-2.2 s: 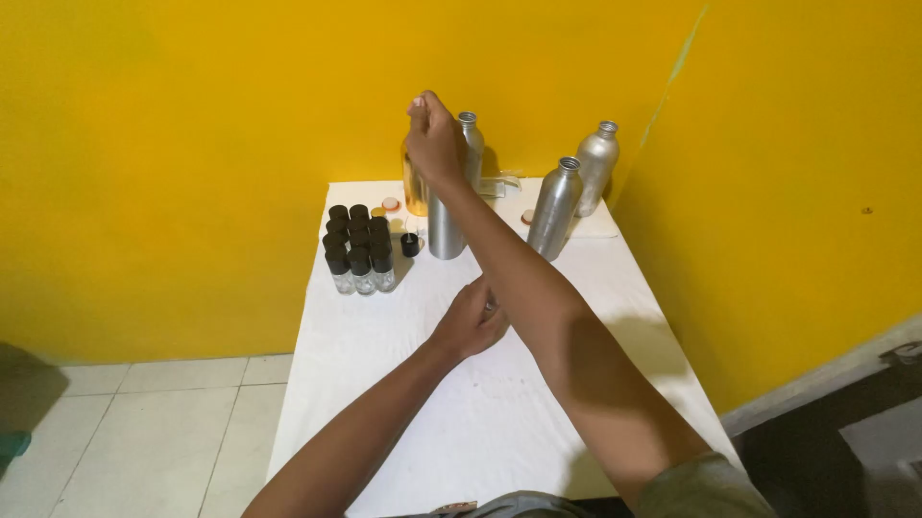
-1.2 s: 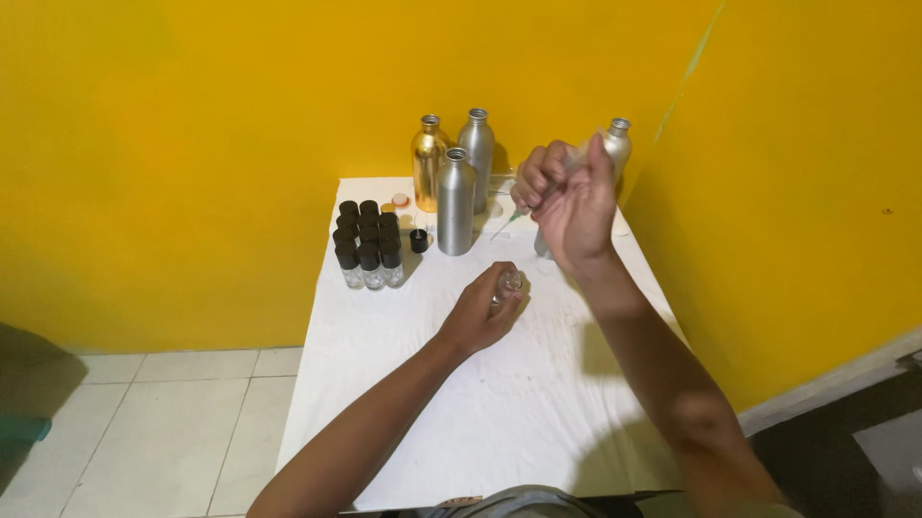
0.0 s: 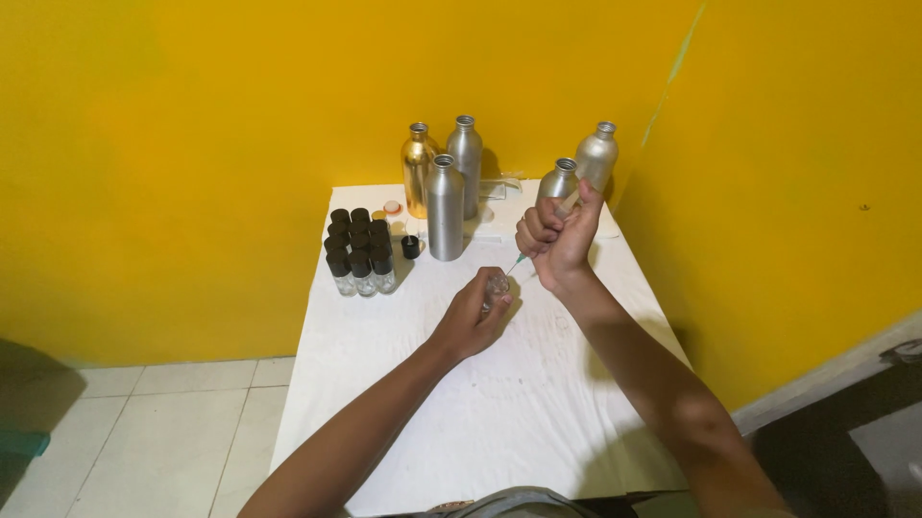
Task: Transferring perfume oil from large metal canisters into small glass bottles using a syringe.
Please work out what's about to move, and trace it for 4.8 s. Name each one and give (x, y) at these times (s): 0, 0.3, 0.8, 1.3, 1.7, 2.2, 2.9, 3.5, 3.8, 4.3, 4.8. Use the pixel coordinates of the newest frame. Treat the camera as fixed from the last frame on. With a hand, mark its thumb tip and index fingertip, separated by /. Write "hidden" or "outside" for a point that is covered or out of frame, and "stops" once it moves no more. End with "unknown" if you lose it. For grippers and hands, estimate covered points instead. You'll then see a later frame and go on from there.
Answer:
small clear glass bottle: (494, 294) (494, 294) (494, 293) (489, 286) (490, 289) (489, 289) (483, 281) stops
plastic syringe with green needle hub: (549, 227) (545, 231) (548, 233) (549, 234) (549, 236) (553, 229) (549, 202) (497, 86) (440, 103) hidden hidden
left hand: (505, 295)/(504, 282) (506, 294)/(508, 280) (506, 297)/(504, 282) (496, 287)/(503, 275) (505, 295)/(496, 273) (505, 293)/(499, 277) (498, 283)/(493, 270) (494, 283)/(489, 266) (492, 283)/(489, 263) (496, 279)/(494, 263) (500, 280)/(500, 265)
right hand: (591, 180)/(567, 229) (585, 182)/(563, 230) (587, 189)/(567, 232) (594, 198)/(570, 234) (592, 199)/(570, 235) (596, 192)/(571, 230) (581, 170)/(557, 192) (512, 55)/(489, 85) (436, 59)/(411, 69) (433, 103)/(413, 113) (425, 105)/(410, 123)

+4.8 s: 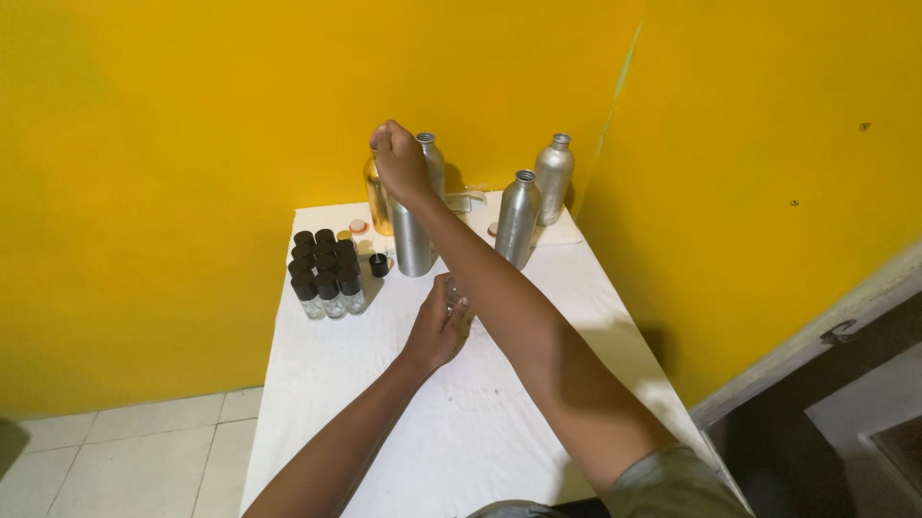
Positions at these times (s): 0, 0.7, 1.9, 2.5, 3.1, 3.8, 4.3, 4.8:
plastic syringe with green needle hub: hidden (402, 142) (520, 217) (521, 231) (511, 239) (513, 237) (511, 208) (457, 121)
right hand: (384, 128)/(371, 146) (395, 104)/(380, 108) (577, 168)/(543, 221) (564, 185)/(540, 231) (543, 195)/(529, 239) (540, 192)/(530, 235) (538, 182)/(520, 203) (476, 90)/(446, 109)

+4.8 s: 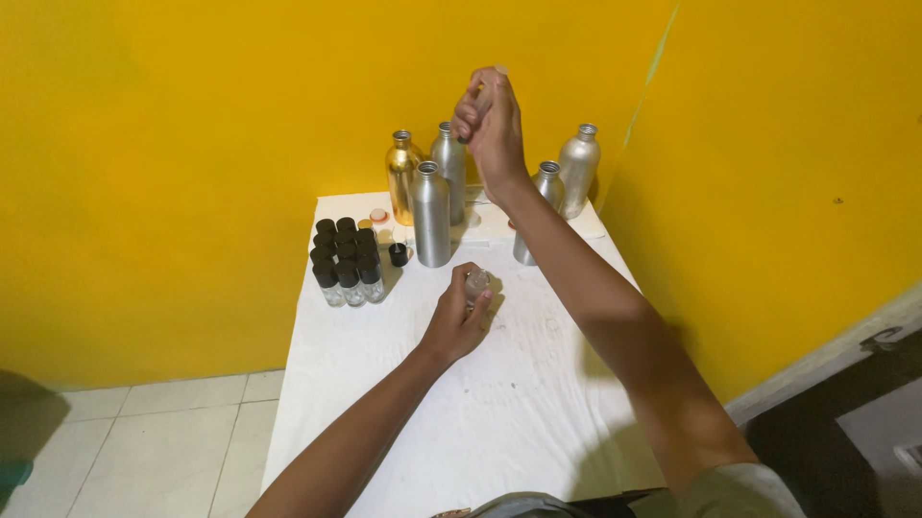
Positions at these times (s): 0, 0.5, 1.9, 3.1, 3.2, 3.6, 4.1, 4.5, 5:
plastic syringe with green needle hub: (481, 108) (425, 130) hidden (517, 191) (525, 197) (530, 213) (522, 229) (516, 237) (517, 237)
right hand: (502, 76)/(470, 96) (425, 85)/(406, 99) (413, 110)/(399, 123) (582, 141)/(531, 187) (585, 147)/(538, 197) (580, 165)/(546, 218) (557, 181)/(537, 232) (542, 187)/(531, 236) (538, 188)/(532, 231)

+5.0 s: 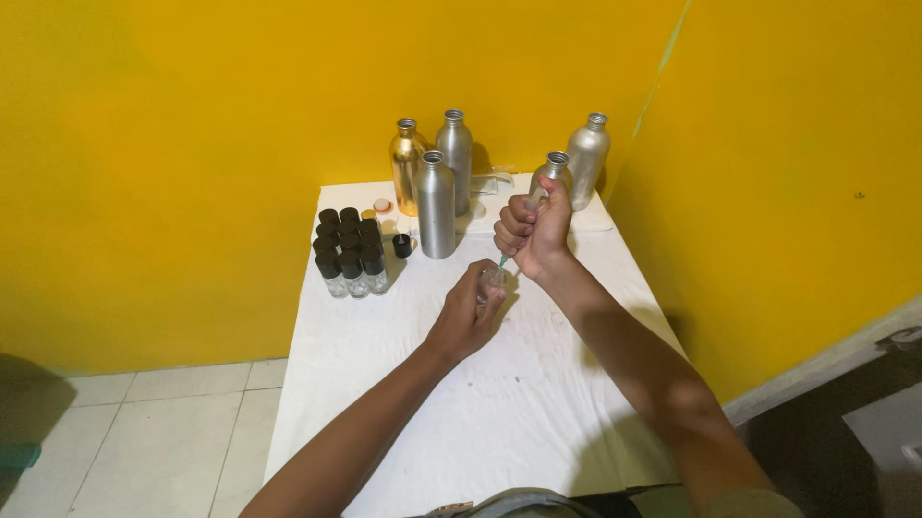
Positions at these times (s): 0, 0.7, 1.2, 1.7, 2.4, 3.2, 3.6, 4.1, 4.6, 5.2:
plastic syringe with green needle hub: (526, 224) (531, 200) (502, 93) (443, 111) hidden hidden (470, 76) (529, 172) (537, 202) (528, 213)
right hand: (549, 174)/(542, 219) (561, 158)/(544, 205) (531, 59)/(501, 90) (449, 68)/(425, 80) (422, 103)/(406, 119) (423, 91)/(407, 100) (462, 54)/(454, 52) (584, 115)/(547, 180) (582, 150)/(559, 204) (551, 165)/(543, 213)

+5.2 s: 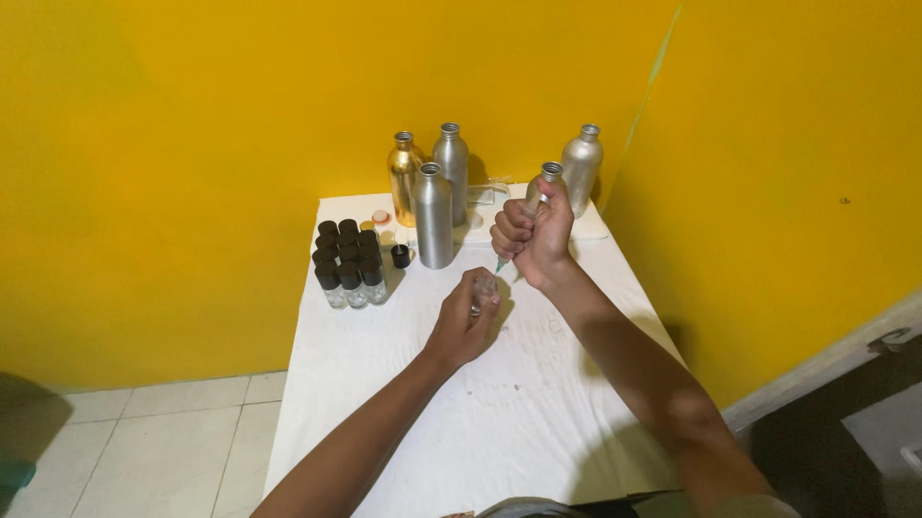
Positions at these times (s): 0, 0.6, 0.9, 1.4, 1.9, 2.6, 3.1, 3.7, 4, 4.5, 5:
plastic syringe with green needle hub: (524, 224) (526, 230) (528, 229) (531, 222) (548, 200) (456, 96) (428, 143) hidden hidden hidden (437, 132)
right hand: (546, 178)/(539, 224) (544, 185)/(540, 226) (545, 186)/(542, 226) (550, 178)/(548, 219) (580, 162)/(566, 204) (461, 65)/(444, 90) (423, 103)/(408, 117) (409, 117)/(392, 136) (405, 114)/(393, 133) (419, 105)/(404, 120) (439, 94)/(422, 111)

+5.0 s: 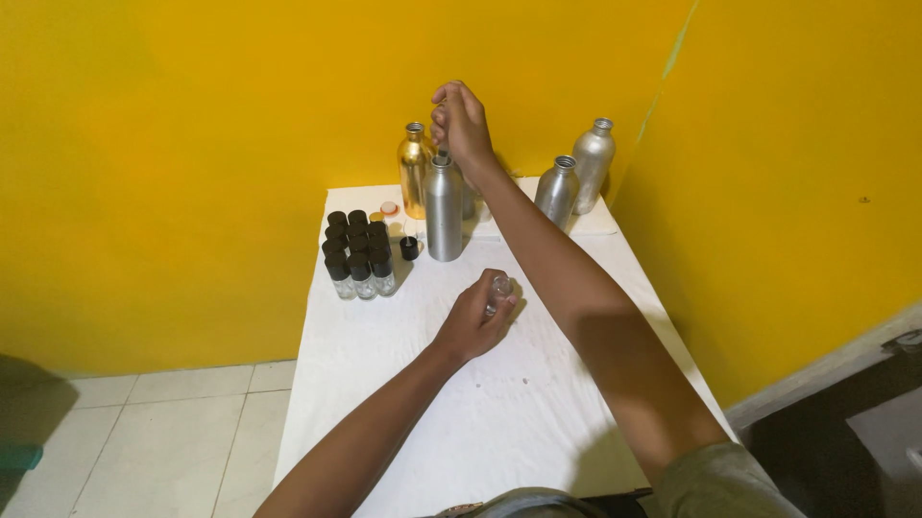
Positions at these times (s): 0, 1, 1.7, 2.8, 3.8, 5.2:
plastic syringe with green needle hub: (448, 124) (586, 208) (578, 236) (572, 238) (573, 235) (521, 97)
right hand: (451, 84)/(434, 101) (683, 168)/(618, 211) (639, 195)/(604, 241) (618, 197)/(596, 238) (615, 195)/(598, 234) (544, 69)/(513, 90)

